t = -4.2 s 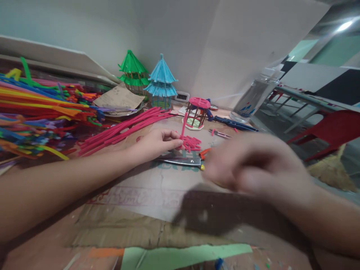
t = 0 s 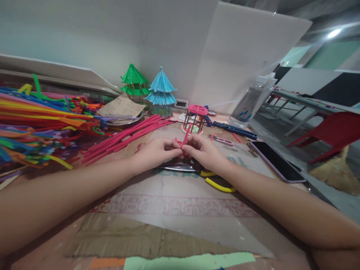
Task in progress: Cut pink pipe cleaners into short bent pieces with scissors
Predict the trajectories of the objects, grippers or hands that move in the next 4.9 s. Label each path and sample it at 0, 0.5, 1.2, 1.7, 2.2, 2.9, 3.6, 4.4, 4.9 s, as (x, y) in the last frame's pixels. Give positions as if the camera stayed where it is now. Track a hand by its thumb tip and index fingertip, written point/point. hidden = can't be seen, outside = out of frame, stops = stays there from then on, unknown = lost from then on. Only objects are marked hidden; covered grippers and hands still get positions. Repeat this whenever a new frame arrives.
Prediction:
right hand: (181, 147)/(184, 149) (186, 140)/(187, 141) (182, 147)/(186, 151) (181, 146)/(186, 149) (181, 146)/(185, 149) (180, 147)/(186, 150) (180, 146)/(184, 149) (181, 147)/(186, 147) (178, 157)/(186, 151)

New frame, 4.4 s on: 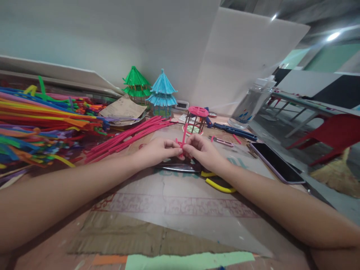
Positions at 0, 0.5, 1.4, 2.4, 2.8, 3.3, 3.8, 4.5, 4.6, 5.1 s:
short pink pipe cleaner: (184, 136) (184, 135) (180, 131) (181, 133) (182, 132) (183, 131) (182, 133) (181, 133) (182, 133) (179, 131)
left hand: (186, 150)/(183, 156) (185, 151)/(181, 157) (183, 145)/(181, 149) (185, 147)/(182, 154) (184, 148)/(183, 153) (184, 147)/(183, 153) (184, 148)/(183, 154) (184, 148)/(182, 154) (185, 147)/(182, 154) (182, 144)/(181, 150)
right hand: (182, 147)/(187, 147) (179, 157)/(187, 152) (201, 168)/(202, 167) (180, 133)/(182, 137) (177, 140)/(182, 142) (177, 140)/(183, 142) (177, 141)/(183, 143) (184, 148)/(185, 147) (195, 160)/(192, 156) (215, 175)/(194, 162)

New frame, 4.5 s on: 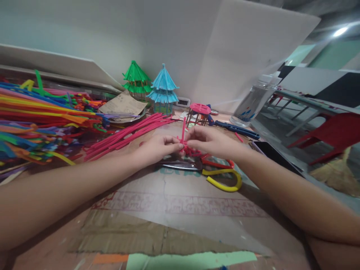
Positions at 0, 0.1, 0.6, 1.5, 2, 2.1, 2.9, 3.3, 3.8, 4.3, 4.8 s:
scissors with yellow and red handles: (204, 170) (204, 170) (202, 169) (225, 153) (221, 155) (221, 155) (221, 155) (221, 155) (220, 155) (217, 161) (206, 169)
short pink pipe cleaner: (183, 131) (184, 131) (181, 128) (185, 132) (187, 133) (187, 133) (188, 134) (188, 133) (181, 129) (164, 128) (164, 128)
left hand: (186, 146)/(184, 152) (186, 146)/(183, 152) (184, 142)/(183, 148) (186, 147)/(184, 153) (187, 151)/(186, 156) (187, 151)/(186, 157) (187, 152)/(186, 157) (187, 151)/(186, 157) (188, 151)/(185, 156) (180, 145)/(180, 145) (165, 123)/(165, 123)
right hand: (187, 146)/(187, 145) (197, 158)/(194, 154) (217, 174)/(196, 160) (232, 168)/(218, 154) (224, 170)/(214, 157) (224, 170)/(214, 158) (223, 171)/(215, 159) (222, 169)/(216, 160) (221, 167)/(215, 163) (216, 176)/(211, 162) (213, 174)/(201, 164)

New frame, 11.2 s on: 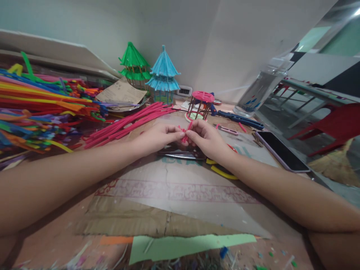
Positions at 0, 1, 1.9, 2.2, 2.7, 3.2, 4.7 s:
right hand: (185, 132)/(188, 132) (185, 133)/(188, 134) (186, 128)/(190, 135) (186, 127)/(189, 132) (183, 132)/(187, 134) (184, 132)/(188, 134) (204, 143)/(198, 138)

